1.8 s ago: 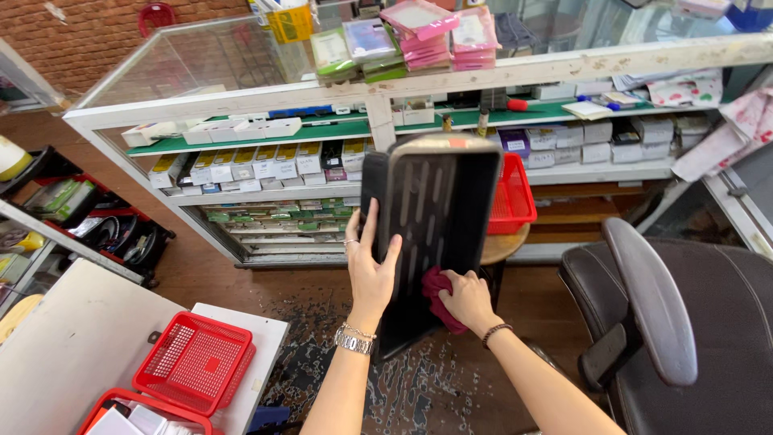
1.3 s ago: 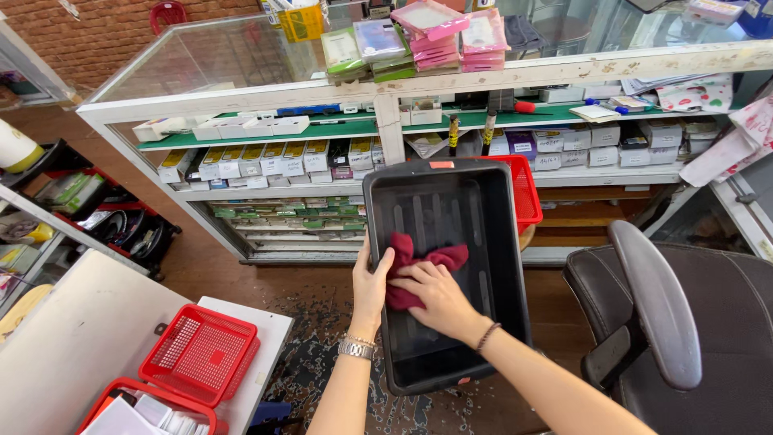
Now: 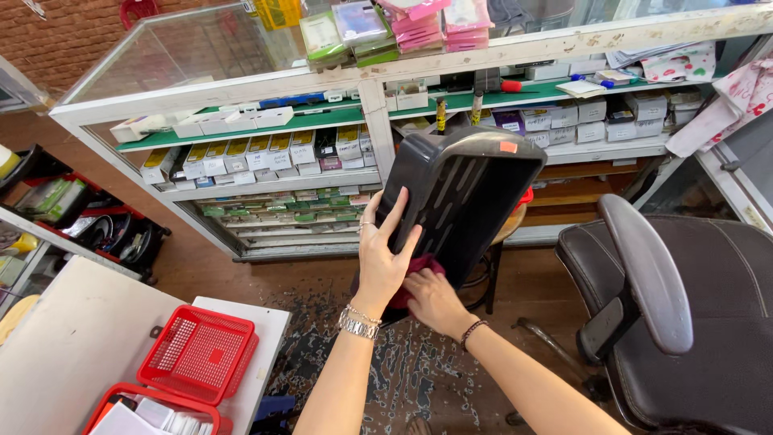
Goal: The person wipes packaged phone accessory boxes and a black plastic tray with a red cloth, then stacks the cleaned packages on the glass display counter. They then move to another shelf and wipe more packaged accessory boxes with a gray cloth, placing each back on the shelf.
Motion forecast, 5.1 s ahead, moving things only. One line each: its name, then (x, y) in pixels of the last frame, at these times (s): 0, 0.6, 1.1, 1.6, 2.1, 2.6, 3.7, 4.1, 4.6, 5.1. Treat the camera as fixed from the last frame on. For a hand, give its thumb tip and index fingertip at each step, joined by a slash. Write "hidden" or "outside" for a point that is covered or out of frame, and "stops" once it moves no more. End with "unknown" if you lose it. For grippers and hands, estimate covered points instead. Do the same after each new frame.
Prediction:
black plastic tray: (453, 217) (451, 222) (457, 211) (410, 203) (433, 211) (446, 245) (402, 255) (433, 246) (425, 216) (430, 220)
dark red cloth: (417, 278) (468, 262) (465, 265) (447, 221) (454, 282) (429, 195) (501, 208) (463, 181) (398, 239) (466, 232)
left hand: (419, 227)/(405, 188) (421, 229)/(407, 195) (431, 239)/(418, 202) (390, 216)/(367, 183) (398, 227)/(378, 195) (394, 223)/(373, 196) (359, 252)/(331, 217) (389, 231)/(361, 199) (370, 197)/(350, 172) (397, 202)/(376, 165)
right hand: (414, 304)/(404, 282) (464, 262)/(472, 252) (428, 277)/(428, 262) (447, 241)/(445, 213) (443, 281)/(442, 264) (402, 241)/(399, 211) (495, 189)/(499, 188) (441, 179)/(454, 154) (385, 281)/(371, 262) (462, 248)/(456, 234)

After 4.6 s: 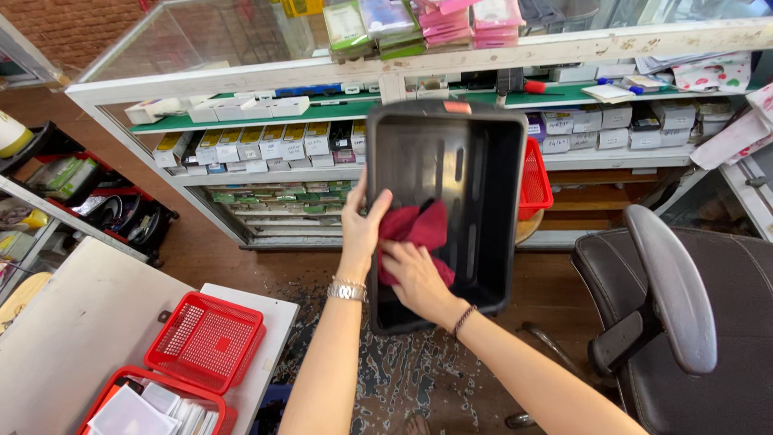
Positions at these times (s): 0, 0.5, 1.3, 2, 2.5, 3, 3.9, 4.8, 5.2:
black plastic tray: (444, 217) (452, 222) (479, 200) (450, 286) (442, 251) (411, 227) (491, 155) (488, 159) (494, 173)
dark red cloth: (414, 239) (483, 235) (503, 280) (448, 168) (445, 231) (472, 279) (595, 172) (522, 162) (521, 169)
left hand: (389, 195)/(370, 168) (418, 202)/(399, 163) (436, 226)/(434, 180) (420, 248)/(407, 208) (415, 224)/(386, 195) (367, 211)/(343, 194) (468, 188)/(454, 195) (435, 145)/(427, 135) (421, 163)/(409, 148)
right hand: (399, 281)/(386, 261) (478, 252)/(473, 236) (484, 300)/(472, 286) (448, 162)/(451, 147) (442, 217)/(445, 203) (467, 278)/(468, 277) (560, 159)/(580, 148) (501, 145)/(518, 132) (492, 185)/(502, 158)

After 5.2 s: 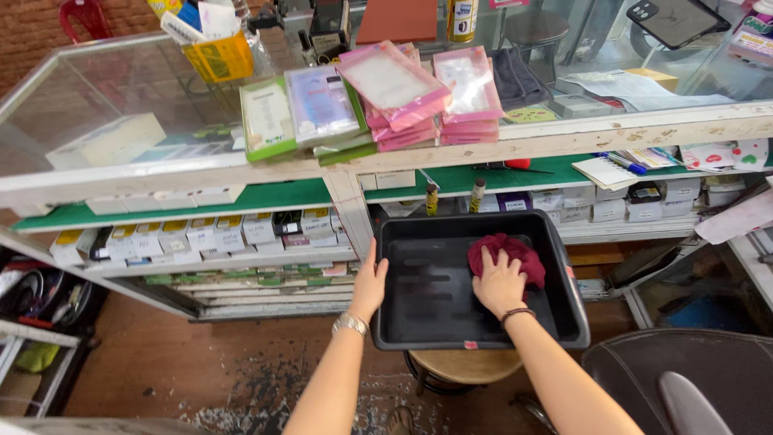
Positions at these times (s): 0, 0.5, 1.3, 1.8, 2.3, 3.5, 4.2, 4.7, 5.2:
dark red cloth: (507, 259) (491, 256) (579, 73) (582, 94) stops
pink package with white insert: (393, 83) (393, 83) (393, 83) (393, 83) (393, 83) (407, 263) (389, 277) stops
pink package with printed insert: hidden hidden hidden hidden hidden (390, 79) (390, 79) (409, 85) (446, 186)
left hand: (386, 260)/(372, 237) (390, 267)/(376, 242) (466, 167)/(452, 145) (467, 144)/(443, 120) (417, 163)/(422, 162) (399, 244)/(392, 233) (380, 208)/(375, 198) (393, 144)/(412, 147) (432, 213)/(442, 197)
right hand: (474, 279)/(483, 245) (465, 280)/(470, 254) (573, 71)/(592, 37) (473, 100)/(476, 121) (456, 80)/(458, 84) (406, 289)/(412, 253) (448, 104)/(456, 109) (465, 100)/(458, 97) (464, 220)/(473, 191)

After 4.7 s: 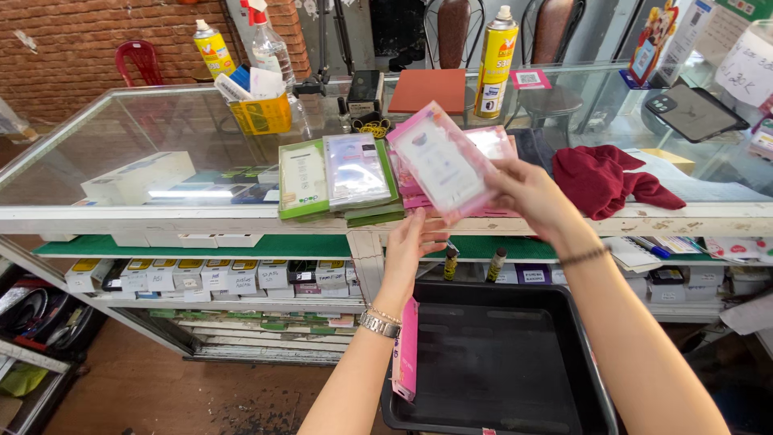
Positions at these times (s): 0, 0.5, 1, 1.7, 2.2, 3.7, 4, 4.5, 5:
pink package with printed insert: (442, 161) (477, 265) (417, 344) (416, 360) stops
pink package with pale blue insert: hidden (427, 152) (427, 152) (427, 152) (468, 207) (428, 362) stops
pink package with white insert: hidden hidden hidden hidden (427, 149) (427, 149) (442, 154) (493, 252) (476, 343)
left hand: (421, 211)/(438, 216) (454, 282)/(464, 266) (406, 319)/(393, 303) (418, 258)/(416, 252) (448, 232)/(454, 222) (416, 278)/(414, 269) (422, 268)/(422, 259) (462, 266)/(465, 248) (430, 302)/(429, 288)
right hand: (493, 177)/(485, 172) (489, 298)/(499, 268) (418, 357)/(438, 335) (447, 170)/(469, 171) (521, 232)/(503, 227) (433, 170)/(469, 153) (463, 166)/(466, 167) (526, 291)/(531, 267) (482, 366)/(492, 350)

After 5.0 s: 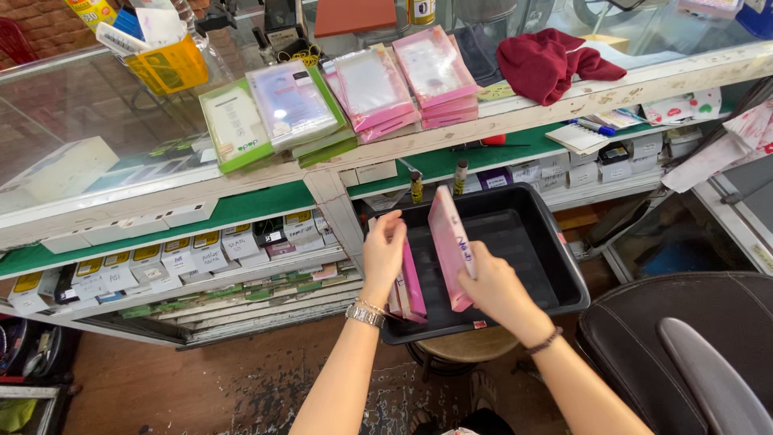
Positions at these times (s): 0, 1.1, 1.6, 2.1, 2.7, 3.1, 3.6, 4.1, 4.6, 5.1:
pink package with white insert: (394, 288) (394, 288) (394, 288) (394, 288) (394, 288) (394, 288) (394, 288) (380, 269) (380, 276) (386, 280)
pink package with printed insert: (403, 283) (403, 283) (403, 283) (403, 283) (403, 283) (403, 283) (403, 283) (389, 267) (389, 273) (394, 276)
pink package with pale blue insert: (413, 278) (413, 278) (413, 278) (413, 278) (413, 278) (413, 278) (413, 278) (397, 264) (396, 269) (403, 273)
pink package with white insert: (452, 248) (415, 258) (415, 258) (415, 258) (415, 258) (415, 258) (415, 258) (415, 258) (400, 267) (411, 270)
pink package with white insert: (368, 85) (421, 92) (450, 238) (433, 260) (433, 260) (433, 260) (433, 260) (433, 260) (408, 265) (419, 268)
pink package with clear flap: hidden (364, 92) (364, 92) (364, 92) (412, 172) (452, 228) (433, 219) (433, 267) stops
left hand: (403, 227)/(399, 215) (399, 176)/(400, 161) (413, 222)/(409, 213) (389, 203)/(391, 198) (398, 170)/(400, 160) (437, 221)/(440, 212) (419, 209)/(419, 200) (387, 229)/(383, 221) (396, 244)/(376, 227) (393, 217)/(381, 204)
right hand: (462, 271)/(469, 255) (465, 146)/(478, 119) (460, 269)/(468, 242) (416, 113)/(435, 106) (462, 205)/(455, 187) (439, 137)/(431, 136) (454, 231)/(447, 218) (420, 271)/(438, 251) (405, 267)/(427, 234) (402, 142)/(384, 103)

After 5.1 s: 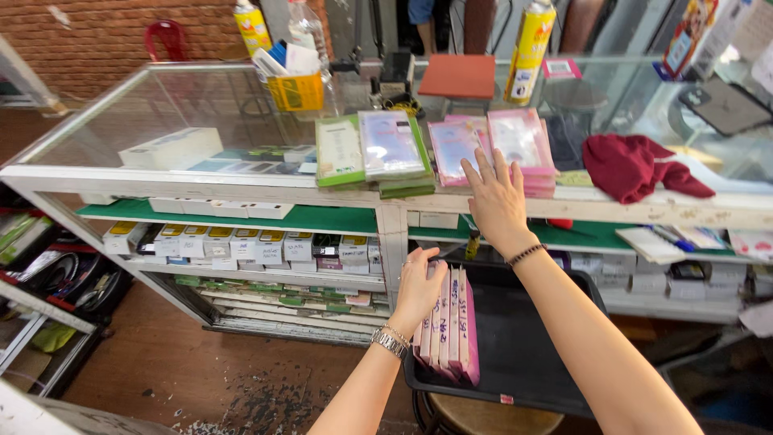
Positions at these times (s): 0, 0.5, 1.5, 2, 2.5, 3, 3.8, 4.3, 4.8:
pink package with pale blue insert: (457, 151) (472, 193) (493, 319) (507, 333) (507, 333) hidden hidden hidden hidden
left hand: (444, 266)/(436, 251) (430, 222)/(443, 223) (491, 338)/(454, 307) (397, 361)/(383, 343) outside outside outside outside outside
right hand: (474, 201)/(469, 164) (486, 240)/(475, 214) (479, 322)/(491, 304) (443, 315)/(450, 288) outside outside outside outside outside

